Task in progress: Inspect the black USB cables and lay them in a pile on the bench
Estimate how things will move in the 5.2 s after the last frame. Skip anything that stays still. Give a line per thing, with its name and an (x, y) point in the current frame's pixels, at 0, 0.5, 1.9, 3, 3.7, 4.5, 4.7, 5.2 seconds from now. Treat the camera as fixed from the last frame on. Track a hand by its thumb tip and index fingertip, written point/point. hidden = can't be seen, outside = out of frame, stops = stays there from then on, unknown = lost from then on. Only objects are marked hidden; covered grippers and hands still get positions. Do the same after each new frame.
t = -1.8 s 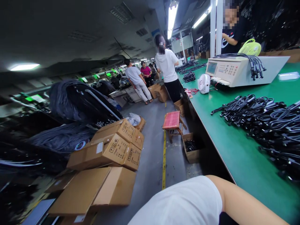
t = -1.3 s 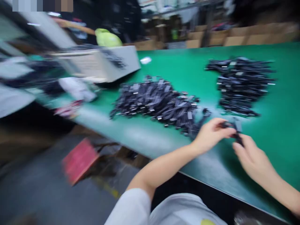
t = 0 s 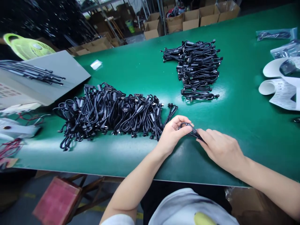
coiled black USB cable: (193, 131) (205, 129) (236, 117) (216, 135) (217, 135) (218, 137) (217, 138) (244, 122)
coiled black USB cable: (169, 115) (169, 115) (169, 115) (191, 123) (199, 139) (202, 141) (201, 140) (224, 117)
left hand: (193, 127)/(188, 124) (198, 135)/(194, 118) (203, 135)/(202, 135) (196, 129)/(190, 122) (195, 126)/(193, 127) (195, 130)/(194, 128) (194, 131)/(191, 124) (210, 148)/(209, 142)
right hand: (199, 140)/(198, 133) (204, 137)/(207, 140) (227, 116)/(228, 111) (203, 128)/(195, 127) (200, 142)/(200, 144) (204, 140)/(196, 141) (203, 141)/(196, 141) (223, 118)/(220, 116)

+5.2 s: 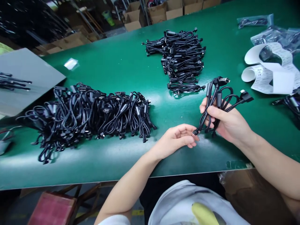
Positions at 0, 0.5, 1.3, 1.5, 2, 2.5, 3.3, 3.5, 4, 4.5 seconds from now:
coiled black USB cable: (225, 108) (231, 110) (216, 117) (210, 120) (206, 127) (206, 132) (204, 140) (206, 136) (215, 115) (226, 111)
coiled black USB cable: (210, 106) (213, 107) (207, 121) (202, 124) (198, 128) (195, 131) (194, 137) (196, 136) (206, 119) (217, 112)
coiled black USB cable: hidden hidden (123, 107) (128, 116) (184, 124) (183, 126) (186, 138) (187, 141) (198, 120) (207, 109)
left hand: (197, 138)/(197, 132) (196, 136)/(194, 134) (121, 107)/(122, 99) (126, 112)/(118, 101) (179, 122)/(169, 116) (181, 123)/(171, 118) (177, 121)/(179, 117) (173, 119)/(178, 115) (184, 125)/(181, 111) (194, 132)/(198, 135)
right hand: (205, 107)/(203, 104) (207, 115)/(204, 107) (195, 120)/(193, 119) (192, 122)/(190, 121) (186, 135)/(188, 139) (184, 141)/(188, 139) (183, 149)/(186, 144) (184, 146)/(185, 144) (193, 120)/(195, 119) (199, 112)/(202, 114)

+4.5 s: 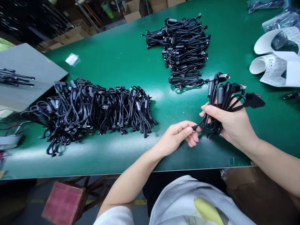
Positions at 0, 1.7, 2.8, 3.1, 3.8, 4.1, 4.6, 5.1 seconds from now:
coiled black USB cable: (232, 105) (225, 106) (211, 127) (210, 127) (208, 126) (213, 117) (234, 113) (235, 114)
coiled black USB cable: (222, 106) (217, 106) (205, 128) (204, 128) (202, 127) (207, 123) (223, 111) (227, 110)
coiled black USB cable: (211, 103) (210, 106) (198, 125) (197, 125) (196, 125) (201, 120) (217, 107) (220, 107)
coiled black USB cable: hidden hidden (186, 130) (186, 130) (185, 131) (192, 124) (202, 111) (202, 110)
left hand: (196, 128)/(200, 131) (168, 112)/(170, 106) (178, 119)/(174, 111) (178, 118)/(174, 111) (178, 119)/(174, 109) (186, 121)/(184, 113) (207, 144)/(201, 135) (204, 139)/(199, 134)
right hand: (202, 107)/(205, 109) (201, 110)/(202, 102) (188, 133)/(190, 129) (188, 132)/(190, 128) (186, 133)/(189, 128) (192, 122)/(193, 116) (202, 112)/(203, 103) (204, 111)/(206, 103)

